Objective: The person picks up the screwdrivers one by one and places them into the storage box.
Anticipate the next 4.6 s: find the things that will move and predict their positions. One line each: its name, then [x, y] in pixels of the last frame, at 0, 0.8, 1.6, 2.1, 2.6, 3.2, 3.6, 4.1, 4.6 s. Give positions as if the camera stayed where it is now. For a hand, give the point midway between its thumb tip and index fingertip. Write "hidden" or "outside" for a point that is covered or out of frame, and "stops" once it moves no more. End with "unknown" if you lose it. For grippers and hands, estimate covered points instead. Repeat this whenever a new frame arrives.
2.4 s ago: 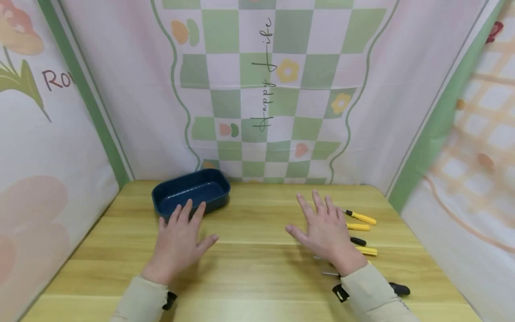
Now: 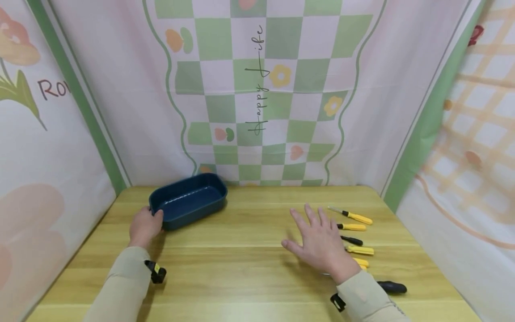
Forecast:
dark blue storage box: [188, 200] [189, 202] [194, 207] [201, 210] [210, 215] [216, 219] [219, 220] [223, 223] [225, 225]
left hand: [166, 210] [166, 212] [171, 214] [176, 215] [185, 217] [190, 221] [192, 223] [195, 224] [197, 225]

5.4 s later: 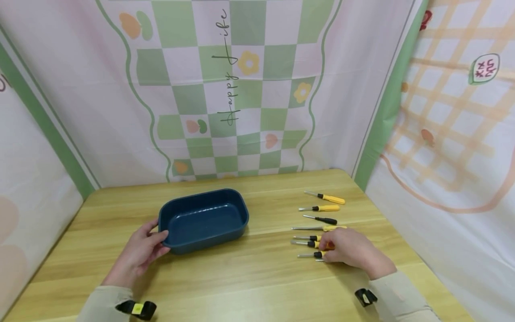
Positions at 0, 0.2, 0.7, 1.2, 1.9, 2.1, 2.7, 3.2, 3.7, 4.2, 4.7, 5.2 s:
dark blue storage box: [204, 220] [204, 221] [207, 222] [211, 225] [218, 230] [220, 232] [225, 236] [231, 240] [234, 240] [237, 241] stops
yellow-handled screwdriver: [321, 255] [321, 254] [321, 255] [321, 254] [315, 240] [312, 237] [304, 229] [298, 222] [280, 215] [264, 214] [252, 216] [245, 221]
left hand: [173, 225] [174, 225] [176, 226] [181, 229] [187, 234] [189, 236] [194, 239] [200, 243] [203, 242] [203, 240] stops
right hand: [332, 256] [333, 256] [334, 256] [333, 254] [326, 240] [323, 237] [315, 228] [308, 221] [294, 215] [278, 214] [266, 214] [260, 220]

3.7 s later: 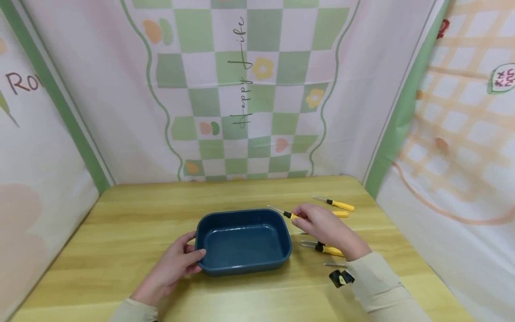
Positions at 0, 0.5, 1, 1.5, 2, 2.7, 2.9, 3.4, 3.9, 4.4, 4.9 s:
yellow-handled screwdriver: [293, 216] [277, 215] [264, 216] [257, 221] [253, 226] [253, 233] [252, 233] [253, 233] [253, 233] [253, 240] [251, 252]
right hand: [304, 219] [288, 217] [275, 217] [269, 222] [265, 226] [263, 232] [263, 232] [264, 232] [264, 232] [263, 227] [263, 223]

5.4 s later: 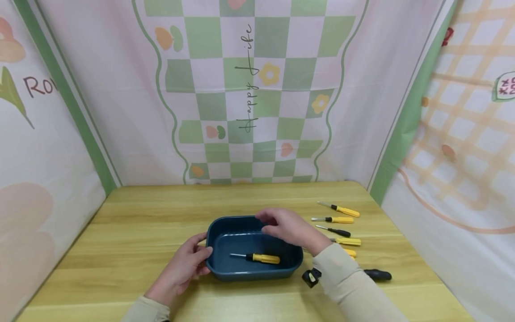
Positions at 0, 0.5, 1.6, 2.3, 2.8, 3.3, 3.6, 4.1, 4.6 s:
right hand: [269, 223] [275, 220] [306, 217] [326, 224] [337, 231] [348, 241] [353, 245] [361, 257] [364, 267]

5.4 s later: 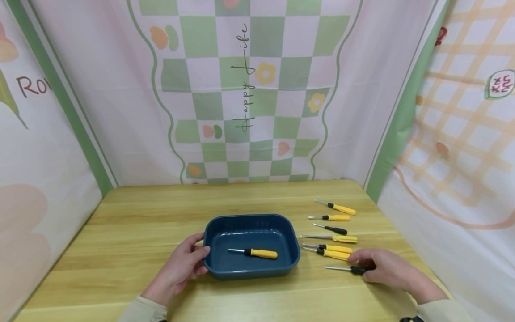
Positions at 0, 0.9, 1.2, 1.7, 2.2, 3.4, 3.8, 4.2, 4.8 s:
large black-handled screwdriver: [356, 270] [356, 269] [352, 265] [344, 257] [335, 246] [296, 226] [283, 224] [274, 226] [264, 229]
right hand: [367, 271] [364, 273] [361, 269] [353, 260] [343, 248] [305, 227] [291, 225] [283, 226] [273, 230]

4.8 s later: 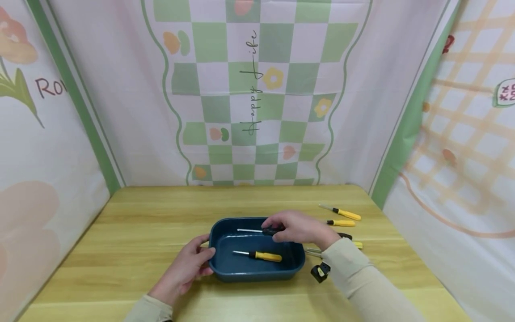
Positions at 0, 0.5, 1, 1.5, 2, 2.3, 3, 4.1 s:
large black-handled screwdriver: [270, 232] [267, 235] [266, 241] [261, 260] stops
right hand: [278, 233] [276, 236] [275, 235] [275, 228] [276, 227] [279, 226] [289, 222] [312, 220]

